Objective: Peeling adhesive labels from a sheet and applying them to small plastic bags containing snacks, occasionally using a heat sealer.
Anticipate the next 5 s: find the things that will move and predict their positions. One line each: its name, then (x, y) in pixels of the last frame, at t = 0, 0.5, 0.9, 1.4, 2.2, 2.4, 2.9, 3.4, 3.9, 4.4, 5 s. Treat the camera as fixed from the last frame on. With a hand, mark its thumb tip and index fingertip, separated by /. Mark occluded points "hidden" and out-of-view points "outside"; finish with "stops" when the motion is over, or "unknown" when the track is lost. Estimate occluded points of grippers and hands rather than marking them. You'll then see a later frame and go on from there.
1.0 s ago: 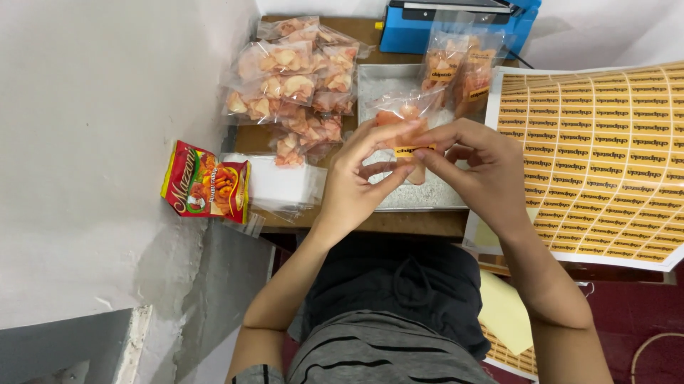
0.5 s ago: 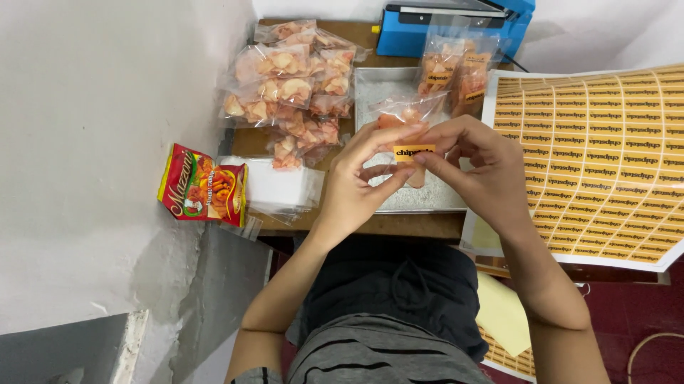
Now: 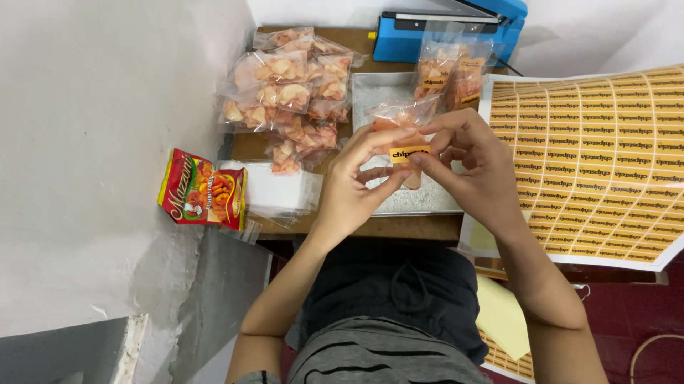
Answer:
left hand: (409, 173)/(408, 131) (413, 164)/(410, 134) (401, 161)/(398, 148) (392, 156)/(397, 149) (395, 152)/(404, 143) (392, 150)/(399, 141) (398, 156)/(393, 132) (397, 150)/(403, 127) (413, 172)/(403, 134) (412, 170)/(403, 135) (434, 104)/(421, 69)
right hand: (416, 155)/(427, 129) (413, 157)/(422, 133) (415, 157)/(427, 130) (411, 154)/(441, 132) (423, 153)/(422, 141) (412, 164)/(417, 138) (407, 169)/(413, 137) (422, 152)/(421, 128) (411, 167)/(419, 131) (416, 159)/(424, 133) (447, 105)/(452, 89)

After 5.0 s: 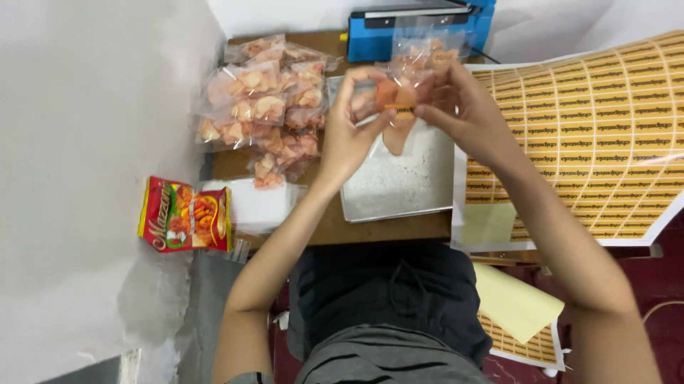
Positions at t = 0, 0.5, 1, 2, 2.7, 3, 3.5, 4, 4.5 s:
left hand: (402, 112)/(385, 78) (411, 83)/(397, 50) (415, 84)/(402, 53) (422, 73)/(406, 38) (422, 81)/(419, 36) (430, 71)/(446, 55) (463, 102)/(521, 110) (546, 209)/(560, 141) (443, 198)/(460, 169)
right hand: (416, 110)/(420, 93) (431, 58)/(413, 54) (422, 75)/(405, 55) (439, 68)/(426, 39) (436, 76)/(431, 52) (421, 115)/(416, 70) (471, 192)/(470, 156) (543, 134)/(505, 102) (548, 119)/(490, 91)

